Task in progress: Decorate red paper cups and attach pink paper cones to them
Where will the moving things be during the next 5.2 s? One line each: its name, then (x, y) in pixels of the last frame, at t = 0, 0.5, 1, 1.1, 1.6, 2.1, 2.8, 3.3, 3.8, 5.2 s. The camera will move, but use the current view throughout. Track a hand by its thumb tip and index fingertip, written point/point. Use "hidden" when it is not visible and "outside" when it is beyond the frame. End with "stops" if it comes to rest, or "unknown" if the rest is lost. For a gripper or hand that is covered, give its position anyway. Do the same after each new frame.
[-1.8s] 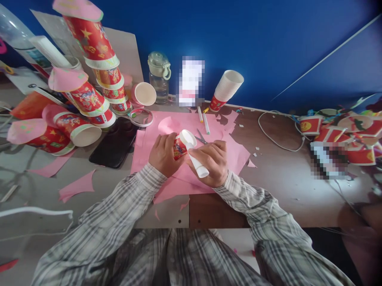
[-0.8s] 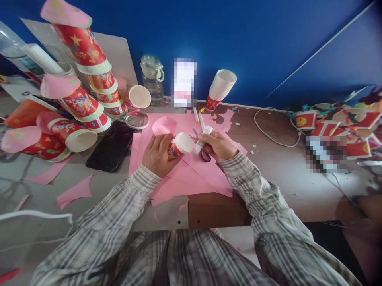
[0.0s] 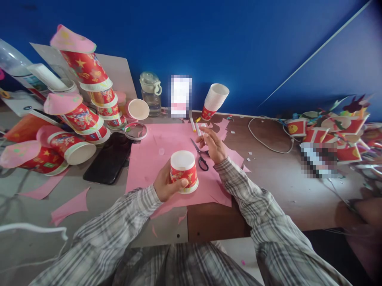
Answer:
red paper cup: (184, 172) (181, 168) (181, 166) (181, 165) (183, 178) (181, 178) (186, 185) (184, 184) (184, 184) (188, 184)
white glue tube: (200, 131) (199, 136) (198, 133) (200, 133) (186, 148) (184, 151) (180, 156) (178, 155) hidden (183, 158)
left hand: (188, 180)/(186, 161) (186, 176)/(183, 160) (186, 170)/(184, 159) (185, 170)/(184, 158) (182, 192)/(185, 154) (178, 192)/(183, 154) (182, 199)/(188, 158) (179, 198)/(184, 155) (177, 198)/(186, 158) (186, 197)/(192, 166)
right hand: (198, 132)/(196, 129) (194, 142)/(196, 133) (194, 139)/(196, 133) (195, 139)/(196, 133) (186, 156)/(177, 137) unknown

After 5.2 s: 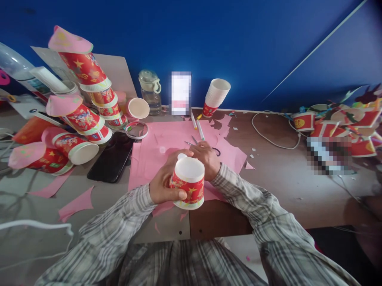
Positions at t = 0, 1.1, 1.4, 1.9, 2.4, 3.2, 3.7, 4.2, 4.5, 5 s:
red paper cup: (188, 183) (155, 145) (168, 156) (182, 167) (178, 167) (175, 166) (176, 169) stops
pink paper cone: hidden hidden hidden (186, 142) (184, 151) (185, 162) stops
white glue tube: (182, 156) (195, 133) stops
left hand: (185, 196)/(192, 164) (158, 154)/(155, 140) (170, 165)/(167, 144) (186, 174)/(184, 159) (185, 176)/(175, 141) (188, 177)/(182, 150) (188, 177)/(184, 153) stops
right hand: (179, 165)/(190, 163) (199, 137)/(200, 137) (181, 151)/(184, 149) (198, 138)/(195, 139) (191, 165)/(192, 164) (180, 178)/(169, 153) (179, 180)/(170, 151) (178, 176)/(168, 154) (177, 174)/(168, 155) (176, 179)/(166, 154)

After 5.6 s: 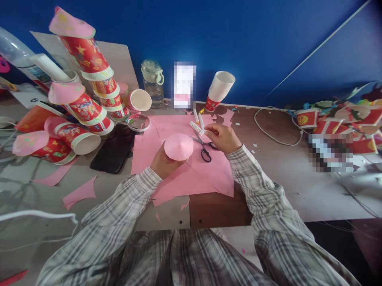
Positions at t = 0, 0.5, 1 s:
pink paper cone: (178, 146) (184, 152) (185, 153)
left hand: (187, 159)/(178, 141) (190, 165)/(185, 146) (189, 165)/(184, 146)
right hand: (203, 133)/(202, 132) (200, 120)/(201, 119) (198, 120)/(202, 119)

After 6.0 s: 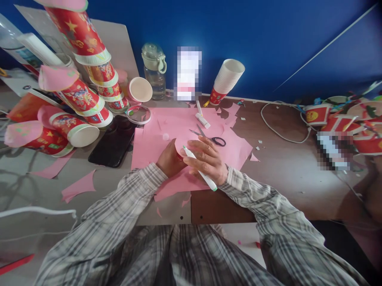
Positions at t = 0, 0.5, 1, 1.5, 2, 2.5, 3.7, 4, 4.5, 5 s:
white marker with green end: (200, 168) (201, 166) (201, 165) (223, 159) (223, 162) (219, 160) (221, 157) (221, 158) (223, 162) (218, 160)
right hand: (186, 172)/(178, 165) (186, 169)/(179, 162) (189, 166)/(179, 160) (206, 162)/(210, 143) (203, 158)/(200, 153) (201, 156)/(199, 153) (201, 151)/(200, 150) (201, 152)/(199, 151) (202, 156)/(201, 155) (199, 155)/(197, 153)

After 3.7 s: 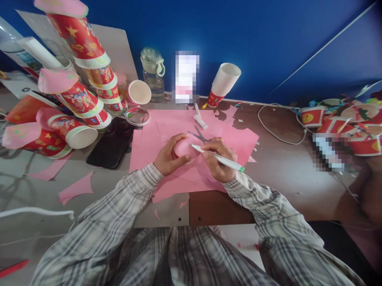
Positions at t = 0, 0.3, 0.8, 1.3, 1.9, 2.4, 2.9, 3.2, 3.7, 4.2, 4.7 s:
white marker with green end: (218, 158) (218, 160) (220, 163) (216, 162) (215, 164) (223, 164) (220, 166) (217, 168) (214, 169) (219, 169) (220, 167)
right hand: (199, 153)/(198, 151) (199, 154)/(197, 153) (200, 158)/(199, 156) (197, 157)/(195, 154) (195, 159)/(194, 157) (203, 159)/(199, 159) (201, 163)/(198, 160) (198, 165)/(195, 161) (196, 165)/(193, 161) (201, 166)/(199, 163) (200, 166)/(198, 161)

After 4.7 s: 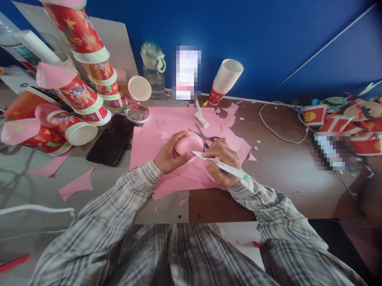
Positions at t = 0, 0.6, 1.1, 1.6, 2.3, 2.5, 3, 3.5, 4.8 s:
white marker with green end: (220, 164) (212, 172) (210, 173) (210, 173) (209, 173) (210, 174) (216, 170) (213, 169) (220, 169)
right hand: (200, 163)/(199, 159) (195, 164)/(190, 163) (193, 163)/(190, 164) (194, 161)/(192, 162) (193, 163)/(189, 165) (193, 163)/(190, 165) (200, 164)/(194, 158) (199, 163)/(191, 160) (203, 162)/(200, 162)

